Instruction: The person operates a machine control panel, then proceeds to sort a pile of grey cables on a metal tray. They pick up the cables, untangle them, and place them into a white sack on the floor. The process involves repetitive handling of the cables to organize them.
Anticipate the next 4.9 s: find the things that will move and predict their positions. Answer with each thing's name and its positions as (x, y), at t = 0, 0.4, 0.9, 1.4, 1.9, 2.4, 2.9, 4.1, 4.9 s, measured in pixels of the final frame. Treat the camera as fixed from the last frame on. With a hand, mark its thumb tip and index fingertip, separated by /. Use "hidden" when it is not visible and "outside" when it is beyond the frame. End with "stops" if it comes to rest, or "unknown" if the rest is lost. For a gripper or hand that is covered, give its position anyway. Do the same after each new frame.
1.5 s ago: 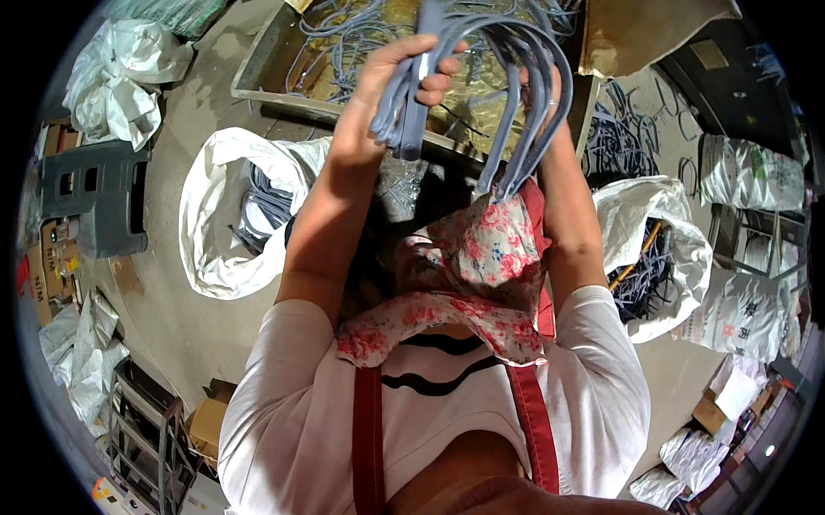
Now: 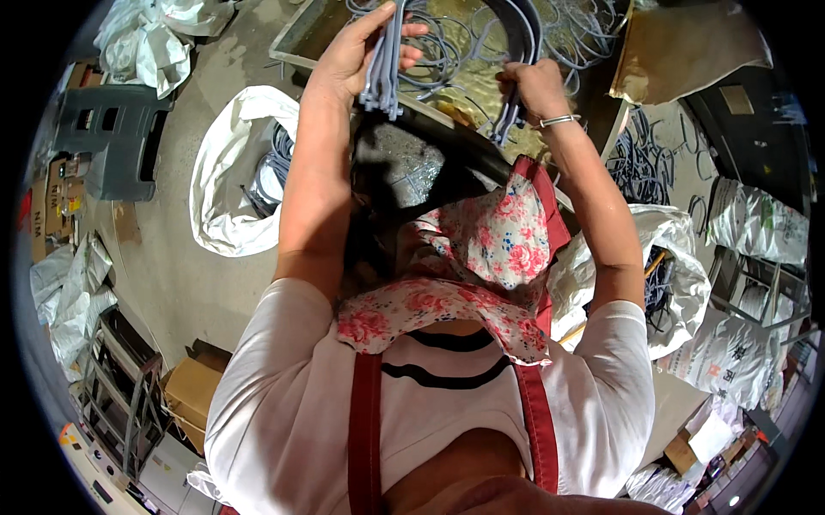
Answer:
bundle of curved grey cables: (445, 26) (432, 8) (420, 9) (404, 13) outside (212, 107) (224, 176) (294, 160) hidden
left hand: (387, 9)/(413, 16) (404, 44)/(413, 32) (395, 38)/(406, 27) (378, 35)/(390, 15) (375, 26)/(365, 25) (200, 165)/(202, 144) (238, 175)/(236, 172) (300, 179)/(296, 162) (397, 205)/(406, 192)
right hand: (503, 65)/(502, 79) (475, 11)/(500, 28) outside (387, 13)/outside (469, 18)/(484, 1) (285, 74)/(285, 64) (301, 126)/(333, 80) (486, 153)/(499, 143) (503, 214)/(505, 205)

